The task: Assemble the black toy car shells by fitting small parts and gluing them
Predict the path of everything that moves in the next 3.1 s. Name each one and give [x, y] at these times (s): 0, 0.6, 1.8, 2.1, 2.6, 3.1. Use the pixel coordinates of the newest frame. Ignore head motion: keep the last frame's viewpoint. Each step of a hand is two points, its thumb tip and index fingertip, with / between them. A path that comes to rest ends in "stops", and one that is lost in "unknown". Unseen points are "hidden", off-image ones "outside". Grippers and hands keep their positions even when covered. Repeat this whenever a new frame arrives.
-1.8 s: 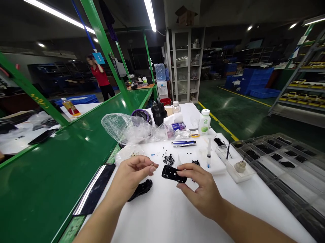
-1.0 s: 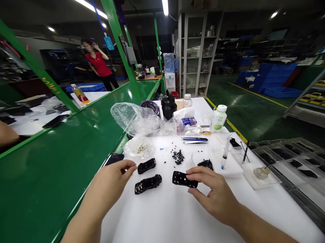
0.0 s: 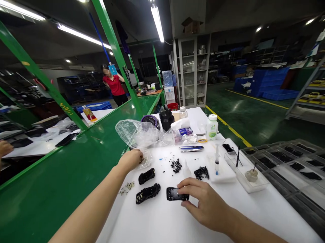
black toy car shell: [177, 194] [179, 187] [184, 177] [184, 176] [181, 177] [182, 179]
left hand: [143, 159]/[141, 160] [140, 158]/[140, 161] [172, 173]/[175, 171] [173, 173]/[175, 170] [175, 172]/[175, 174] [175, 175]/[175, 176]
right hand: [186, 203]/[177, 197] [187, 197]/[179, 188] [189, 186]/[186, 174] [190, 185]/[186, 174] [188, 187]/[182, 177] [188, 189]/[181, 178]

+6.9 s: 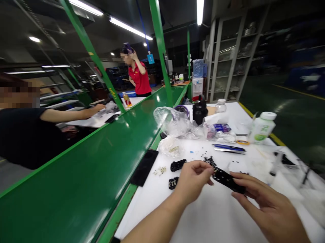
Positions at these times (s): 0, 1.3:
left hand: [215, 170]/[213, 172] [220, 186]/[220, 173]

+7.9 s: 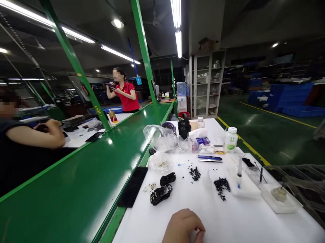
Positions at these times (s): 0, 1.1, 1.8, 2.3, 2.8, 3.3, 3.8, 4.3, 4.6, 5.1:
black toy car shell: hidden hidden hidden hidden hidden [201, 207] [182, 196] stops
black toy car shell: hidden hidden hidden hidden hidden [200, 199] [200, 199] [197, 209] [197, 205] [197, 198]
black toy car shell: hidden hidden hidden hidden hidden [213, 227] [217, 231] [212, 222] [208, 219] [205, 207]
black toy car shell: hidden hidden hidden hidden hidden hidden hidden [225, 224] [219, 214] [219, 214]
small translucent glue bottle: [208, 179] [208, 179] [208, 179] [208, 179] [208, 179] [208, 179] [208, 179] [208, 179] [208, 179] [216, 171]
left hand: [196, 237]/[204, 235] [195, 235]/[204, 236] [196, 233]/[205, 235] [188, 214]/[189, 199] [197, 216]/[198, 208] [198, 212]/[201, 209] [178, 210]/[184, 199] [195, 234]/[197, 216] [205, 241]/[210, 220] [199, 221]/[214, 219]

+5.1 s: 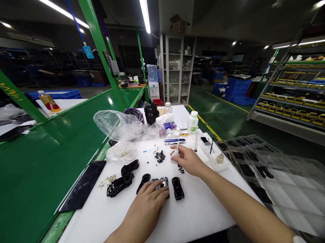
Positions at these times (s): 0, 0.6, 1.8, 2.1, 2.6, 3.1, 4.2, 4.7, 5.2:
syringe with blue tip: [196, 143] [196, 143] [186, 171] [188, 171] [187, 174] [201, 147] [205, 159] [194, 165] [191, 166]
small translucent glue bottle: [176, 153] [169, 164] [169, 164] [169, 164] [169, 164] [169, 164] [169, 146] stops
left hand: [158, 200]/[172, 194] [175, 205]/[182, 197] [170, 204]/[181, 196] [170, 203]/[180, 195] [170, 202]/[182, 197] [168, 175]/[169, 174] [170, 155]/[168, 147] [164, 205]/[181, 189] [165, 204]/[180, 191]
right hand: [171, 158]/[169, 150] [194, 146]/[198, 136] [194, 159]/[191, 185] [193, 162]/[192, 185] [190, 166]/[189, 190] [198, 143]/[199, 150] [211, 152]/[203, 170] [202, 153]/[197, 179] [199, 154]/[195, 180]

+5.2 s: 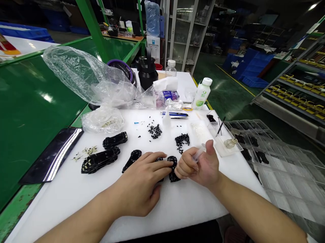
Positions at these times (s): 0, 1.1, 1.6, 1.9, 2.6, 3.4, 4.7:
black toy car shell: [159, 169] [159, 169] [159, 169] [157, 173] [156, 173] [150, 172] [157, 172]
black toy car shell: [173, 169] [172, 167] [165, 177] [165, 177] hidden hidden hidden
syringe with blue tip: [199, 153] [190, 170] [253, 134] [173, 159] [170, 157] [158, 171] [176, 162]
left hand: [156, 189]/[176, 176] [158, 187]/[175, 177] [150, 183]/[161, 153] [150, 185]/[162, 160] [152, 184]/[161, 165] [153, 181]/[162, 167] [153, 186]/[162, 162]
right hand: [211, 138]/[199, 169] [208, 164]/[192, 183] [227, 132]/[222, 139] [189, 141]/[174, 171] [179, 142]/[170, 176] [162, 162]/[159, 190] [194, 145]/[177, 178]

